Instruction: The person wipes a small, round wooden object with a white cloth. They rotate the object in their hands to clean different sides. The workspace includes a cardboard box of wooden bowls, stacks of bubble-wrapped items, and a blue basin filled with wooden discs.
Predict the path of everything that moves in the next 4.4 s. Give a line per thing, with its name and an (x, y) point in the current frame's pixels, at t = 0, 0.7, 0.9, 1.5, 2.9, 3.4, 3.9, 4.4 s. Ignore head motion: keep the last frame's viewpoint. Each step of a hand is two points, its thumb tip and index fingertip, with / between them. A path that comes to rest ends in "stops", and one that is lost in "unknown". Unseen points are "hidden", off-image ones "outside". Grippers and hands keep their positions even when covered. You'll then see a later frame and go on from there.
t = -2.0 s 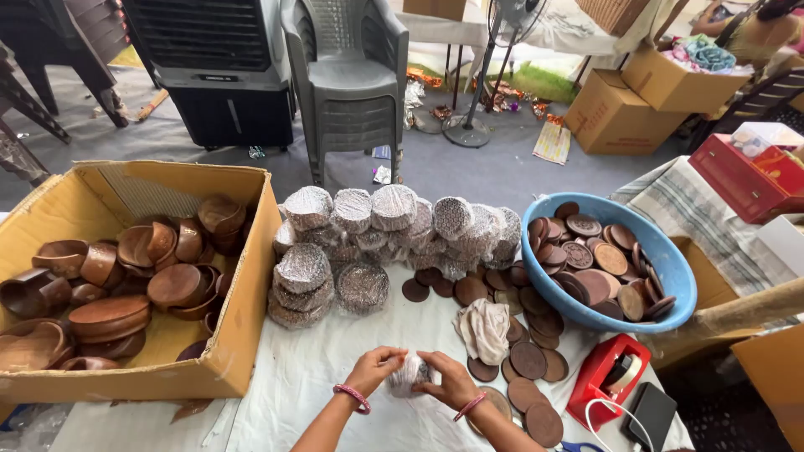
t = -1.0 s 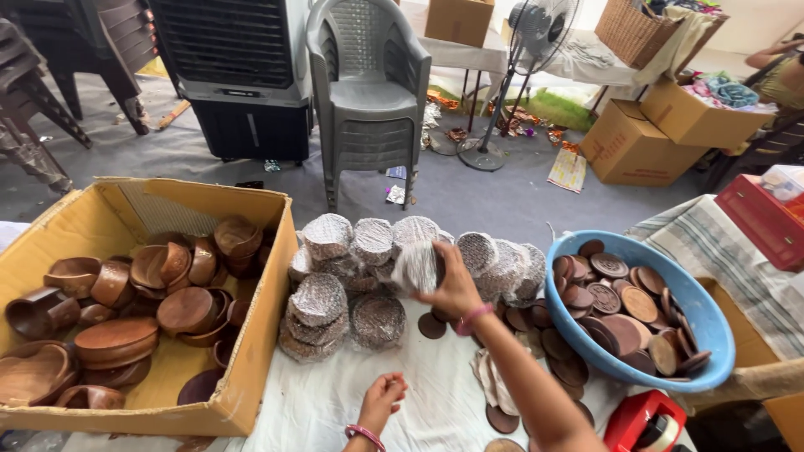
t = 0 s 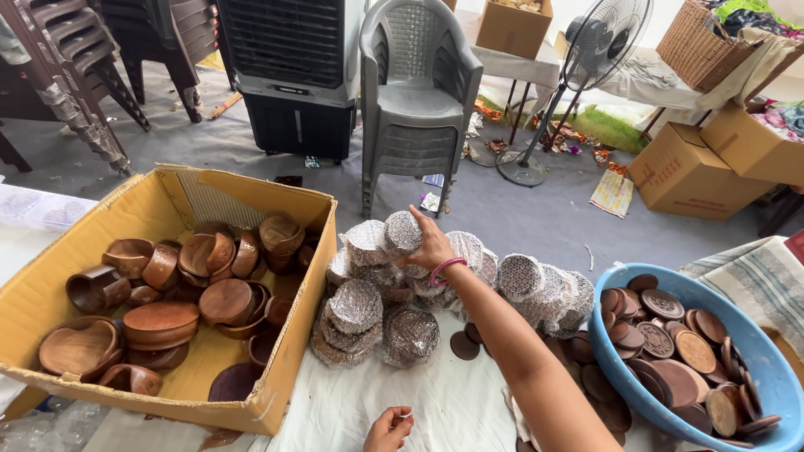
small round wooden holder: (226, 301) (226, 301) (227, 299) (230, 294) (446, 451) outside outside outside
white wiping cloth: (518, 416) (518, 416) (518, 416) (518, 416) (472, 441) (472, 440) (453, 449) outside
left hand: (413, 417)/(410, 411) (256, 338)/(258, 337) (238, 287)/(219, 266) (257, 302)/(212, 291) (433, 424)/(460, 426) (434, 435)/(455, 432) (425, 437)/(455, 437) (428, 443)/(451, 442)
right hand: (398, 267)/(414, 205) (406, 421)/(399, 400) outside/(413, 424) outside/(416, 414) outside outside/(461, 451) outside outside

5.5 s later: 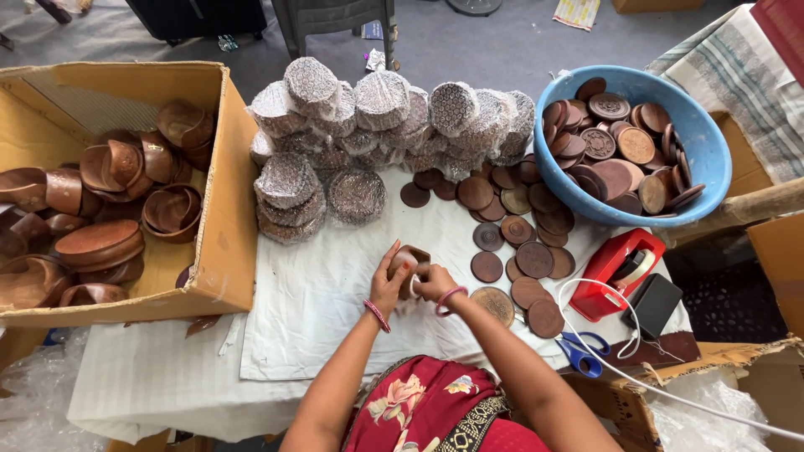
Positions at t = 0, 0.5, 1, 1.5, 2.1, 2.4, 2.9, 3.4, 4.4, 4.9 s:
small round wooden holder: (408, 267) (415, 257) (416, 262) (417, 256) (408, 255) (404, 258) (414, 252) (411, 269) (411, 255) (412, 252)
white wiping cloth: (416, 284) (411, 262) hidden hidden (421, 248) (412, 243) (421, 293) (414, 246) (432, 246) (426, 243)
left hand: (403, 258)/(399, 240) (410, 241)/(414, 231) (429, 258)/(433, 247) (418, 240)/(421, 230) (413, 239)/(417, 230) (402, 235)/(407, 227) (411, 247)/(407, 232) (398, 272)/(396, 243) (399, 254)/(403, 242) (398, 253)/(403, 241)
right hand: (416, 279)/(414, 272) (412, 277)/(407, 271) (411, 277)/(414, 273) (416, 270)/(409, 256) (405, 258)/(408, 240) (409, 265)/(403, 258) (414, 269)/(416, 265) (423, 263)/(417, 245) (428, 264)/(428, 249) (424, 258)/(425, 239)

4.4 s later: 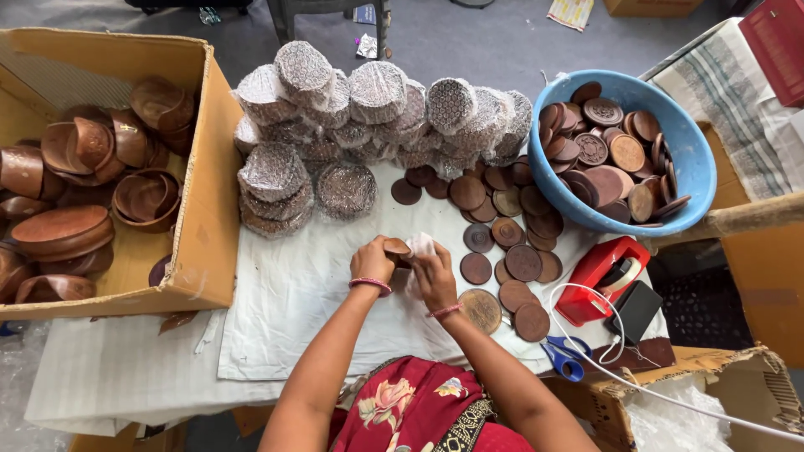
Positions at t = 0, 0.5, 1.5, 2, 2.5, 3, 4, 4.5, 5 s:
white wiping cloth: (421, 250) (414, 246) (398, 237) (397, 246) (414, 257) (392, 249) (411, 256) (410, 244) (410, 236)
left hand: (386, 255)/(390, 243) (384, 255)/(390, 243) (390, 253)/(391, 242) (386, 254)/(389, 235) (370, 261)/(372, 237) (379, 257)/(379, 251) (376, 264)/(371, 241) (396, 272)/(372, 237) (408, 286)/(399, 246)
right hand: (415, 268)/(416, 253) (411, 261)/(413, 241) (402, 258)/(398, 237) (401, 256)/(402, 236) (408, 263)/(421, 239) (403, 262)/(394, 242) (412, 260)/(413, 246) (418, 257)/(415, 240) (423, 251)/(413, 235)

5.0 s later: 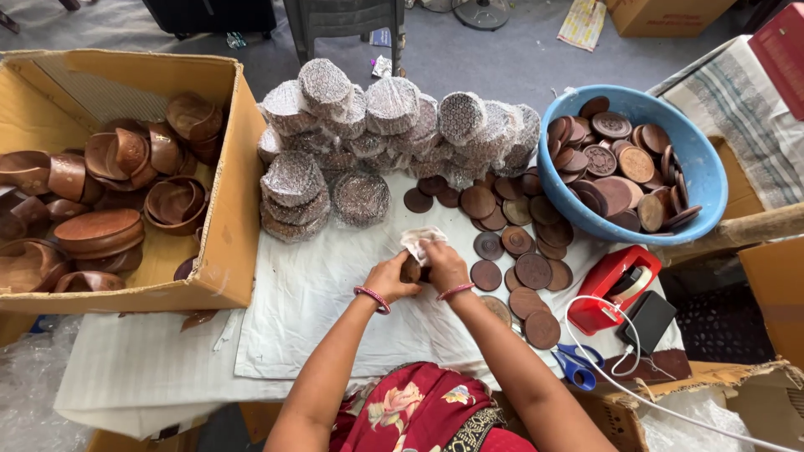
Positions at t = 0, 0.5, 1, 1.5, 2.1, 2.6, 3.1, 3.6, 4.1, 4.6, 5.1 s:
white wiping cloth: (421, 242) (447, 243) (433, 243) (423, 248) (412, 245) (416, 255) (414, 277) (417, 273) (414, 263) (421, 281) (418, 262)
left hand: (418, 290)/(410, 252) (423, 285)/(407, 239) (426, 288)/(412, 241) (412, 307)/(409, 263) (402, 254)/(405, 252) (408, 258)/(395, 250) (416, 257)/(397, 249) (420, 259)/(398, 247) (418, 262)/(399, 242) (412, 268)/(400, 246) (408, 265)/(399, 243)
right hand: (433, 258)/(423, 241) (461, 260)/(455, 243) (447, 254)/(439, 237) (426, 257)/(421, 245) (408, 275)/(410, 265) (411, 284)/(411, 270) (412, 284)/(407, 269) (415, 268)/(409, 263) (410, 286)/(409, 269) (426, 274)/(431, 258) (426, 271)/(425, 258)

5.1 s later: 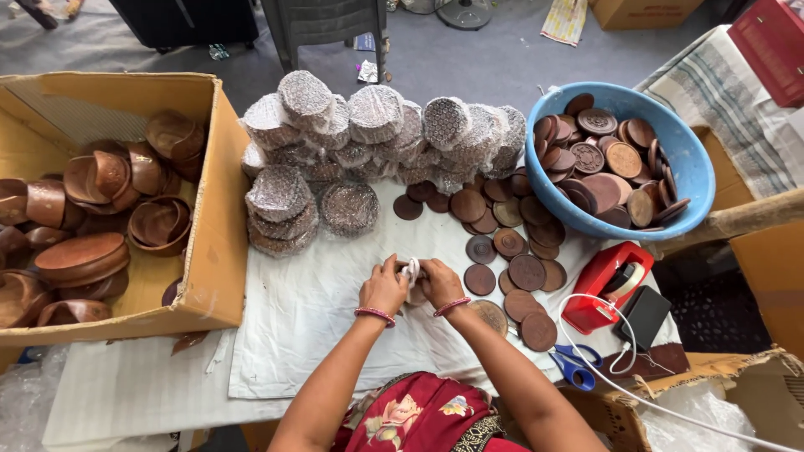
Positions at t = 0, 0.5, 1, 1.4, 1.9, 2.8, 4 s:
white wiping cloth: (412, 271) (415, 275) (412, 271) (408, 279) (405, 283) stops
left hand: (402, 276)/(392, 254) (402, 267)/(394, 256) (403, 273)/(404, 256) (415, 287)/(403, 256) (401, 318)/(409, 253) stops
right hand: (421, 280)/(419, 267) (406, 299)/(402, 284) (406, 294)/(408, 275) (404, 299)/(407, 282) (410, 298)/(401, 284) (412, 300)/(404, 291) (407, 294)/(406, 282)

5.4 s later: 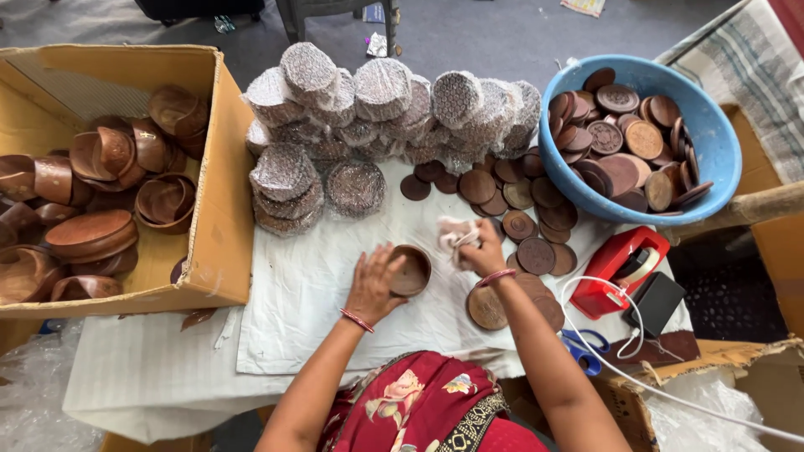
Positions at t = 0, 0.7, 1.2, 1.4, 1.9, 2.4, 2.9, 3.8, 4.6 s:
small round wooden holder: (407, 270) (398, 258) (411, 250) (406, 255) (414, 254) (386, 267) (397, 262) (399, 262) (427, 248)
white wiping cloth: (457, 236) (409, 233) (394, 258) (421, 233) (389, 249) (378, 242) (401, 238) (397, 252) (425, 225)
left hand: (405, 306)/(404, 255) (379, 247)/(393, 245) (382, 243)/(396, 244) (382, 246)/(396, 246) (383, 247)/(394, 248) (364, 243)/(389, 241) (357, 245)/(391, 247) (360, 246)/(392, 248) (412, 228)/(414, 226)
right hand: (456, 250)/(455, 237) (401, 266)/(409, 230) (405, 268)/(399, 266) (421, 239)/(422, 235) (384, 264)/(380, 254) (367, 240)/(379, 217) (394, 221)/(413, 210) (394, 231)/(408, 221) (433, 214)/(436, 205)

